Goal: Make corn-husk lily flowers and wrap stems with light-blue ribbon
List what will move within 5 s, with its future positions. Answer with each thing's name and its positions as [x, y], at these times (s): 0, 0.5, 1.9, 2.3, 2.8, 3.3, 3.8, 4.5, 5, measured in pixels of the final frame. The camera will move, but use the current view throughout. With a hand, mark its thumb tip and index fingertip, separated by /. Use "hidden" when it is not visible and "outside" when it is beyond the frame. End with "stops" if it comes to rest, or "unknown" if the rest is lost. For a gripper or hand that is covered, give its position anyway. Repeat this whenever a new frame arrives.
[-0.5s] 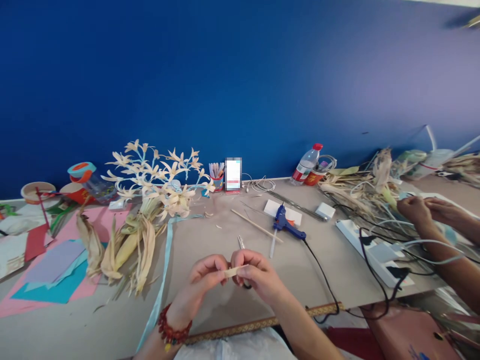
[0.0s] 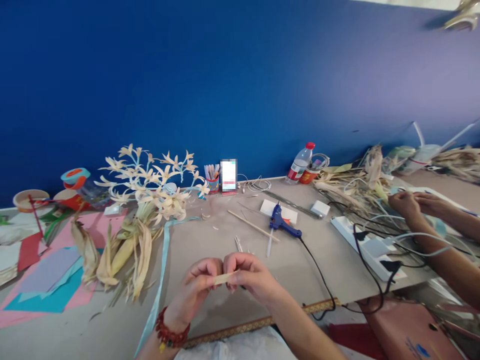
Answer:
pale corn husk strip: [224, 278] [228, 273] [222, 273] [228, 271] [224, 266] [225, 263] [230, 253] [205, 250] [217, 246]
black-handled scissors: [240, 249] [240, 249] [240, 249] [240, 249] [240, 249] [240, 249] [240, 249] [241, 260] [256, 265]
left hand: [215, 278]/[212, 287] [220, 277]/[214, 289] [221, 271]/[218, 282] [214, 274]/[212, 283] [221, 267]/[219, 275] [215, 263]/[212, 275] [205, 255]/[207, 255] [214, 255]/[215, 259] [220, 248]/[220, 249]
right hand: [228, 278]/[232, 280] [226, 280]/[227, 282] [224, 272]/[226, 278] [241, 264]/[241, 273] [225, 266]/[229, 270] [240, 255]/[244, 263] [243, 258]/[244, 263] [244, 275]/[248, 275] [260, 280]/[265, 281]

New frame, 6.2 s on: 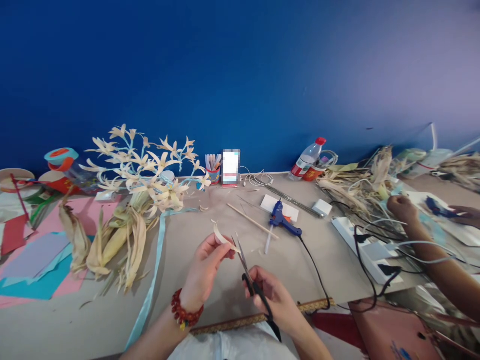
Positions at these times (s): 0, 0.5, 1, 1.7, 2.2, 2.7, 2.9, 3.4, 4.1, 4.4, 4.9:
pale corn husk strip: [223, 240] [225, 239] [224, 241] [239, 271] [231, 245] [232, 247] [232, 247] [230, 250] [235, 258] [222, 248] [218, 243]
black-handled scissors: [247, 273] [251, 273] [265, 262] [258, 256] [241, 269] [241, 267] [241, 267] [249, 263] [268, 260] [257, 260] [235, 274]
left hand: [230, 244]/[231, 244] [234, 245]/[234, 248] [233, 246]/[233, 247] [235, 269]/[234, 274] [229, 249]/[227, 257] [230, 249]/[228, 259] [231, 249]/[229, 259] [230, 250]/[228, 259] [217, 251]/[220, 258] [228, 255]/[228, 264] [223, 248]/[222, 258]
right hand: [254, 298]/[252, 289] [249, 291]/[256, 289] [248, 276]/[255, 271] [242, 271]/[251, 254] [235, 287]/[240, 283] [230, 282]/[243, 282] [230, 282]/[243, 282] [237, 277]/[251, 277] [244, 266]/[255, 257] [235, 269]/[245, 261] [232, 295]/[239, 286]

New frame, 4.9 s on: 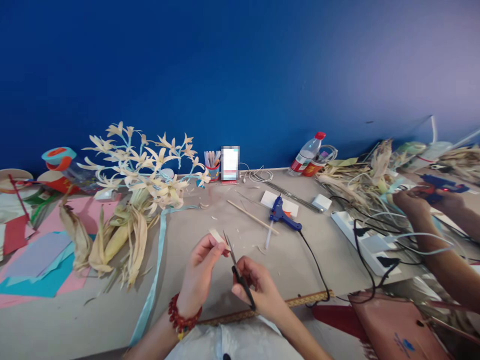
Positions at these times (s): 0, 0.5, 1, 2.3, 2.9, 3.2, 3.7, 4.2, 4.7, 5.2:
pale corn husk strip: [218, 238] [217, 238] [213, 238] [210, 234] [212, 229] [213, 230] [218, 232] stops
left hand: [223, 243]/[223, 253] [222, 243]/[222, 253] [216, 245]/[218, 254] [214, 248]/[215, 245] [216, 244]/[212, 233] [215, 245]/[213, 233] [217, 252]/[216, 234] stops
right hand: [233, 289]/[240, 280] [234, 289]/[240, 282] [228, 291]/[238, 285] [225, 290]/[239, 285] [224, 289]/[239, 285] [225, 289]/[240, 286] [225, 294]/[239, 287] [231, 292]/[239, 286] [232, 288]/[239, 285] [229, 287]/[241, 285]

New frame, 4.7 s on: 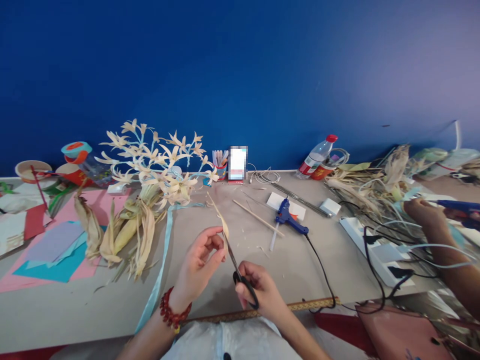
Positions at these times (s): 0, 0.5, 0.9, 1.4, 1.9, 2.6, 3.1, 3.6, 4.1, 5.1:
pale corn husk strip: [225, 229] [225, 230] [222, 248] [227, 257] [227, 249] [218, 243] stops
black-handled scissors: [237, 270] [237, 270] [241, 261] [247, 237] [253, 243] [239, 268] [237, 270] stops
left hand: [223, 248]/[223, 231] [222, 248]/[223, 230] [221, 248]/[221, 230] [223, 256]/[223, 231] [225, 251]/[225, 252] [222, 246]/[220, 253] [221, 247]/[218, 253] [220, 247]/[219, 252] [219, 246]/[218, 251] [217, 248]/[216, 254]
right hand: [237, 287]/[243, 284] [234, 285]/[245, 284] [235, 273]/[248, 272] [231, 252]/[240, 241] [232, 252]/[242, 245] [240, 289]/[247, 279] [236, 291]/[245, 281] [237, 292]/[245, 283] stops

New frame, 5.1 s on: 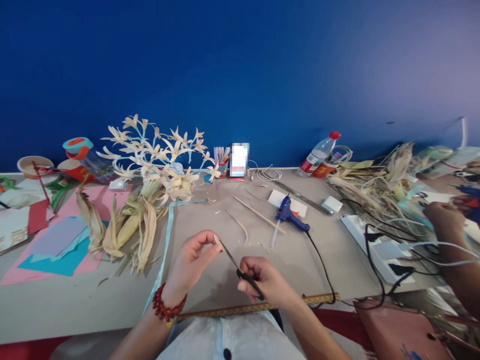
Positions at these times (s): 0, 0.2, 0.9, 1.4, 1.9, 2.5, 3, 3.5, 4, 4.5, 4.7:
pale corn husk strip: [217, 240] [216, 240] [215, 243] [217, 242] [224, 255] [223, 250] [217, 247] [224, 248] [222, 246] [213, 239] [217, 240]
black-handled scissors: [239, 269] [238, 269] [240, 264] [234, 258] [227, 267] stops
left hand: [220, 243]/[218, 249] [219, 244]/[218, 249] [218, 246]/[215, 253] [218, 243]/[220, 252] [226, 256]/[224, 265] [218, 247]/[220, 253] [208, 242]/[211, 248] [217, 243]/[220, 248] [217, 245]/[223, 247] [208, 241]/[212, 246] [212, 240]/[216, 245]
right hand: [236, 286]/[249, 280] [237, 286]/[250, 281] [239, 277]/[251, 276] [236, 270]/[245, 262] [234, 253]/[226, 244] [228, 249]/[227, 250] [228, 247]/[228, 251] [230, 246]/[230, 251] [229, 246]/[229, 248] [239, 232]/[235, 235] [225, 241]/[223, 241]

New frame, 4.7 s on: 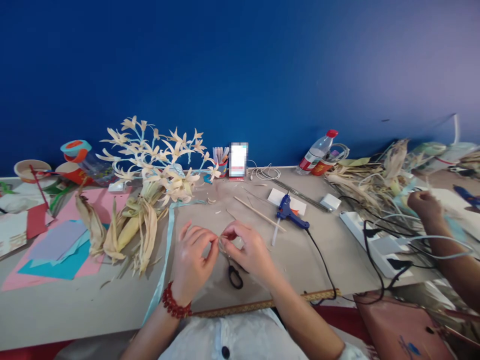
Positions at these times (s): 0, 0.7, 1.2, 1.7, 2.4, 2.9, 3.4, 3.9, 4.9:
pale corn husk strip: [220, 240] [223, 241] [227, 237] [225, 236] [223, 238] [224, 241] [221, 237] [218, 239] [227, 247]
left hand: [215, 240]/[219, 245] [219, 238]/[222, 243] [223, 238]/[225, 240] [215, 237]/[218, 237] [217, 240]/[221, 246] [220, 240]/[224, 246] [215, 241]/[220, 247] [216, 242]/[219, 250] [223, 246]/[222, 256]
right hand: [227, 240]/[226, 241] [228, 240]/[227, 244] [233, 237]/[232, 242] [234, 237]/[232, 243] [231, 238]/[231, 242] [229, 240]/[228, 245] [238, 238]/[235, 235] [246, 231]/[243, 236] [231, 243]/[234, 249]

